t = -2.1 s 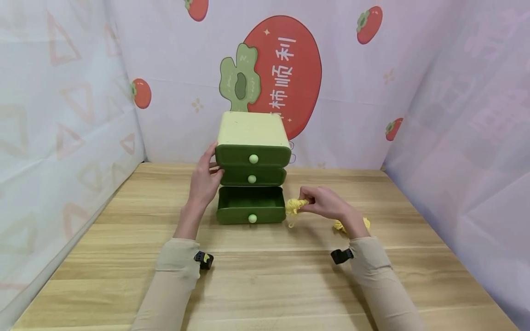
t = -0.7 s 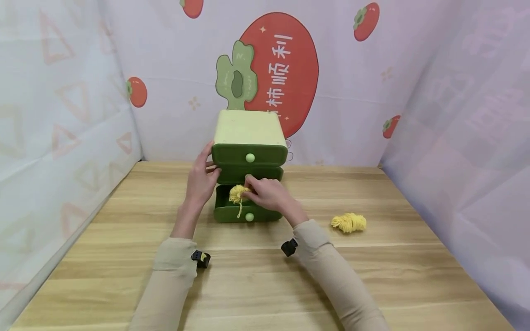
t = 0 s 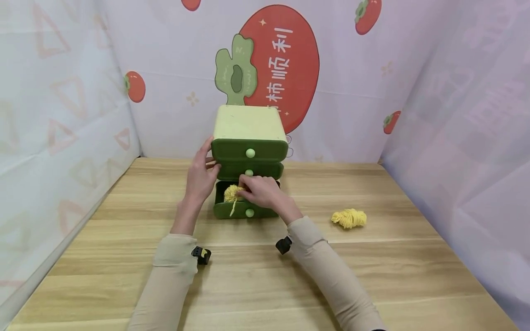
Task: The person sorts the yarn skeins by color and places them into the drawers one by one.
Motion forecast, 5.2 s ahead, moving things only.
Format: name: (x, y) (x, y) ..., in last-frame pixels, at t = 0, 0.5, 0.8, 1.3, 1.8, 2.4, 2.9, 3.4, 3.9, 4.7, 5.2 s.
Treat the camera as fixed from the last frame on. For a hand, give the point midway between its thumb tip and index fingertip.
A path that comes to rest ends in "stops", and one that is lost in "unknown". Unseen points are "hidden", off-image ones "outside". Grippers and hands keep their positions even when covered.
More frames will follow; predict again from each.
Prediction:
thick yellow yarn skein: (349, 218) (349, 218) (349, 218) (349, 218) (349, 218) (349, 218) (349, 218) (349, 218) (349, 218) (348, 219) (333, 210)
right hand: (239, 194) (237, 197) (238, 196) (250, 195) (268, 193) (285, 195) (301, 199) (325, 206) (338, 211) (345, 221) (332, 213)

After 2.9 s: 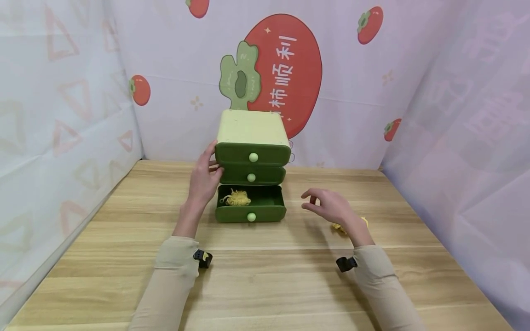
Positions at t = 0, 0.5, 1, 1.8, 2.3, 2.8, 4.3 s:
thick yellow yarn skein: (350, 225) (350, 225) (350, 225) (349, 224) (335, 214) (309, 204) (262, 197)
right hand: (303, 203) (327, 211) (340, 216) (346, 226) (334, 217) (307, 208) (265, 193)

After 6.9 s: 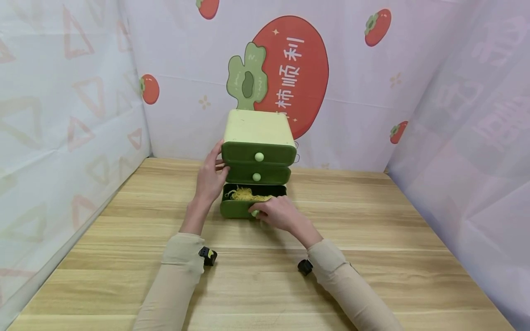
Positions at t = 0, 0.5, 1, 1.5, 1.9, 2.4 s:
dark green drawer with a round knob: (254, 203) (254, 196) (254, 192) stops
right hand: (253, 216) (252, 206) (251, 201) (252, 197) (253, 196) (261, 191)

